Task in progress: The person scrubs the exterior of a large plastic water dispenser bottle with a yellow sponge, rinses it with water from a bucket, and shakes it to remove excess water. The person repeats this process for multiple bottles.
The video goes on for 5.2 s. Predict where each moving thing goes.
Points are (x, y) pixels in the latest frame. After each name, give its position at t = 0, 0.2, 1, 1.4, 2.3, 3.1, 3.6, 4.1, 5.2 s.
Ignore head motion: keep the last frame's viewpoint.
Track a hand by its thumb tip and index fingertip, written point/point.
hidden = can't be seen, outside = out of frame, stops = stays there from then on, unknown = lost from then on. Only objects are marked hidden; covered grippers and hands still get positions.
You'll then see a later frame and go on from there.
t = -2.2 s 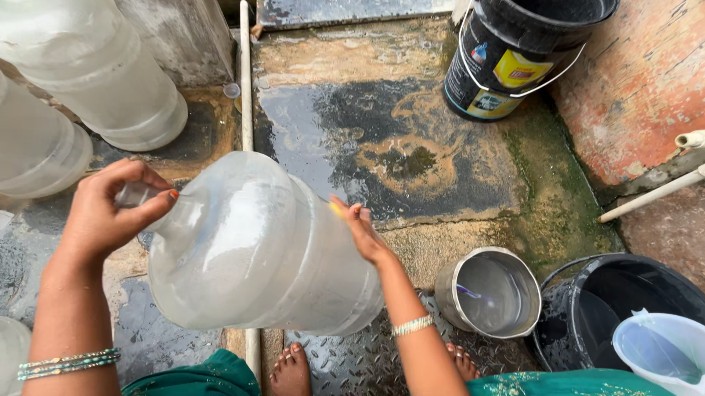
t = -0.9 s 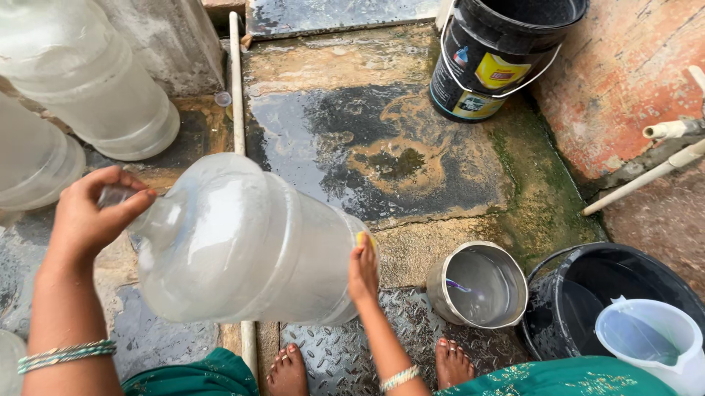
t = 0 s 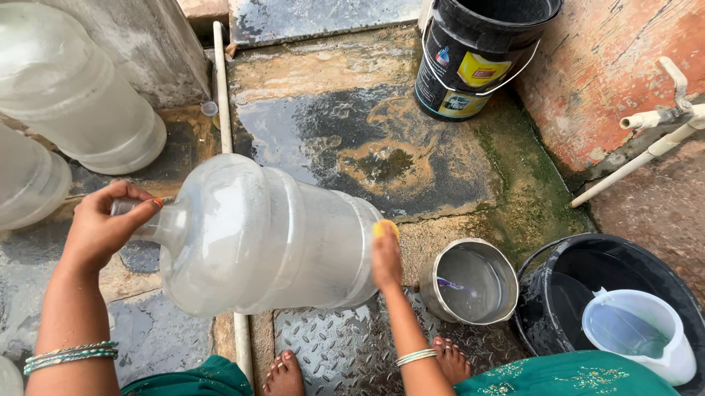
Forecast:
large clear plastic water bottle: (270, 239) (270, 234) (268, 232) (270, 233) (272, 237) (272, 235) (285, 246) (290, 247) (294, 244)
yellow sponge: (384, 229) (338, 219) (375, 224) (341, 244) (302, 231) (384, 230) (408, 244) (329, 231) (287, 287)
left hand: (154, 206)/(150, 203) (155, 206)/(151, 203) (157, 203)/(150, 202) (153, 202)/(147, 201) (153, 202)/(138, 204) (152, 199)/(139, 203) (165, 201)/(153, 208) (191, 213)/(166, 207) (207, 200)/(188, 199)
right hand: (380, 230)/(387, 217) (341, 244)/(342, 217) (365, 230)/(380, 216) (320, 267)/(352, 239) (295, 281)/(315, 234) (380, 236)/(392, 215) (433, 238)/(400, 233) (322, 264)/(338, 220) (258, 342)/(302, 273)

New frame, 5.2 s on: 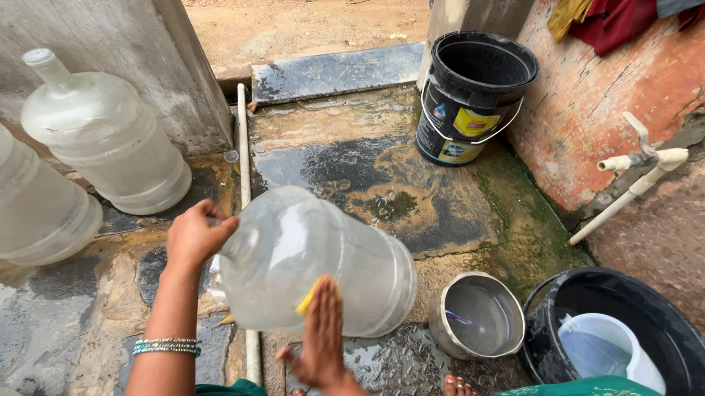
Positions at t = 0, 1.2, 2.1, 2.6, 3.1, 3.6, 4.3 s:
large clear plastic water bottle: (312, 264) (318, 244) (295, 264) (303, 254) (303, 259) stops
yellow sponge: (311, 297) (318, 274) (317, 247) (297, 303) (371, 248) (395, 250) (391, 289)
left hand: (237, 224)/(220, 222) (280, 211)/(258, 198) (246, 210)/(237, 206) (242, 212)/(230, 209) (229, 225)/(223, 222) (222, 224)/(205, 224) (210, 226)/(197, 226)
right hand: (286, 347)/(324, 285) (287, 318)/(309, 265) (302, 289)/(335, 234) (263, 365)/(297, 298) (366, 267)/(374, 237) (401, 246)/(397, 239) (428, 263)/(397, 272)

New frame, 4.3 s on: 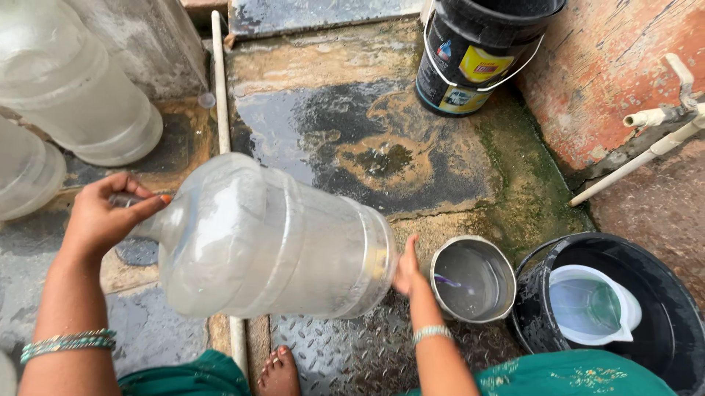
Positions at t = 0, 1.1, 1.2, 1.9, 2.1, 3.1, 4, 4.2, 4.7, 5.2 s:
large clear plastic water bottle: (271, 240) (277, 240) (273, 241) (287, 235) (285, 231) (284, 231) (284, 234) (288, 235) stops
yellow sponge: (378, 262) (404, 248) (398, 234) (358, 233) (325, 238) hidden (397, 239) (388, 257) (401, 243) (394, 232)
left hand: (163, 202)/(146, 202) (161, 198)/(139, 206) (161, 198)/(140, 208) (183, 210)/(162, 180) (187, 209)/(156, 193) (174, 206)/(157, 200) (174, 202)/(153, 203) (176, 202)/(156, 206) (176, 201)/(155, 217) (185, 207)/(161, 199)
right hand: (418, 236)/(385, 243) (425, 242)/(402, 245) (403, 233)/(403, 225) (334, 265)/(355, 222) (304, 293)/(326, 230) (427, 244)/(382, 246) (392, 250)/(407, 231) (427, 249)/(390, 253) (381, 252)/(401, 234) (365, 244)/(389, 216)

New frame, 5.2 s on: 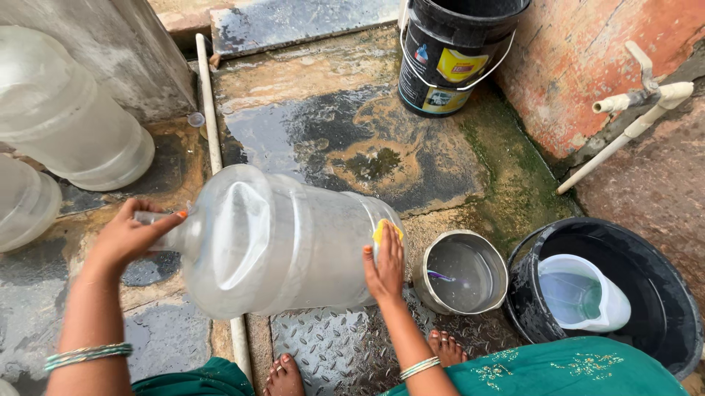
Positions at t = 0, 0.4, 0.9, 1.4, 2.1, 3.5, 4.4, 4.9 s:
large clear plastic water bottle: (284, 244) (300, 253) (297, 242) (295, 248) (295, 257) (299, 251) (297, 241) (295, 249)
yellow sponge: (386, 231) (313, 210) (272, 283) (297, 232) (317, 239) (269, 285) (327, 216) (330, 179)
left hand: (182, 218)/(158, 212) (208, 221)/(189, 214) (204, 206)/(184, 204) (210, 204)/(190, 204) (224, 209)/(205, 201) (224, 203)/(208, 197) (226, 192)/(203, 186) (220, 198)/(203, 191)
right hand: (358, 244)/(381, 217) (322, 215)/(318, 195) (237, 348)/(272, 273) (264, 288)/(288, 230) (310, 257)/(302, 240) (266, 304)/(258, 270) (322, 237)/(338, 200) (338, 169)/(330, 168)

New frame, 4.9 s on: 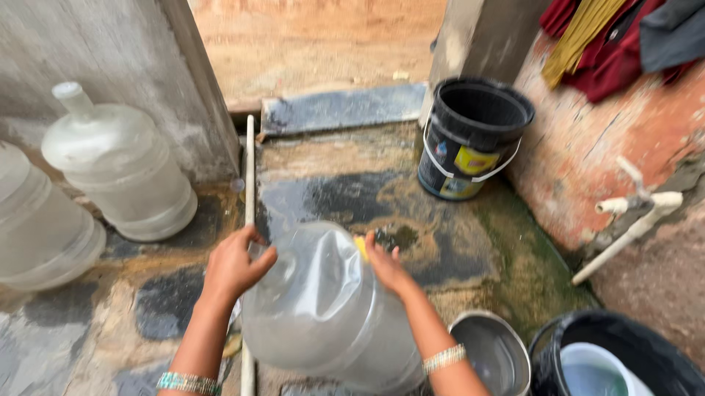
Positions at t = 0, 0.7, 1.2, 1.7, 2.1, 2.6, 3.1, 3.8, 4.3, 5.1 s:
large clear plastic water bottle: (328, 308) (331, 313) (315, 309) (317, 317) (318, 314) (323, 304) (323, 302) (321, 301) (316, 301) (315, 305)
yellow sponge: (361, 246) (365, 305) (407, 300) (418, 302) (396, 305) (475, 339) (432, 292) (384, 297) (402, 329) (413, 296)
left hand: (271, 255)/(257, 247) (258, 260)/(240, 255) (231, 269)/(221, 264) (230, 274)/(221, 269) (227, 268)/(217, 263) (241, 258)/(226, 256) (239, 257)/(226, 256) (235, 260)/(220, 259) (219, 261)/(206, 262) (226, 258)/(198, 262)
right hand: (371, 239)/(361, 237) (352, 319)/(374, 290) (398, 303)/(406, 279) (403, 297)/(404, 284) (399, 317)/(403, 296) (470, 342)/(482, 337) (425, 300)/(427, 300) (374, 333)/(390, 296) (446, 314)/(409, 321) (405, 301)/(416, 285)

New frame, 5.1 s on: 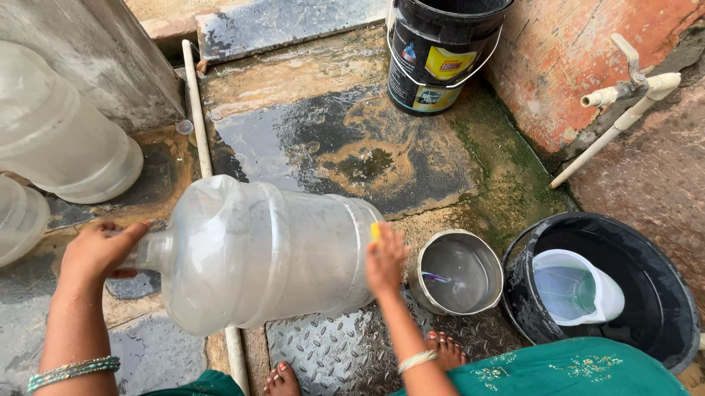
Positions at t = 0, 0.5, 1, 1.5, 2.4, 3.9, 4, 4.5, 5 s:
large clear plastic water bottle: (270, 255) (273, 253) (274, 245) (275, 251) (265, 248) (280, 253) (282, 251) (285, 241) (279, 238)
yellow sponge: (377, 231) (293, 256) (299, 239) (285, 181) (253, 314) (306, 180) (302, 176) (321, 230) (310, 257)
left hand: (147, 221)/(119, 230) (155, 221)/(128, 229) (169, 212)/(141, 215) (178, 213)/(147, 209) (208, 211)/(182, 199) (196, 232)/(186, 216) (195, 226)/(183, 214) (185, 219)/(172, 214) (173, 217)/(161, 213)
right hand: (366, 239)/(381, 219) (290, 313)/(310, 252) (279, 290)/(310, 237) (298, 175)/(289, 172) (224, 372)/(237, 307) (321, 173)/(309, 172) (318, 162)/(308, 169) (316, 266)/(327, 226) (289, 310)/(313, 258)

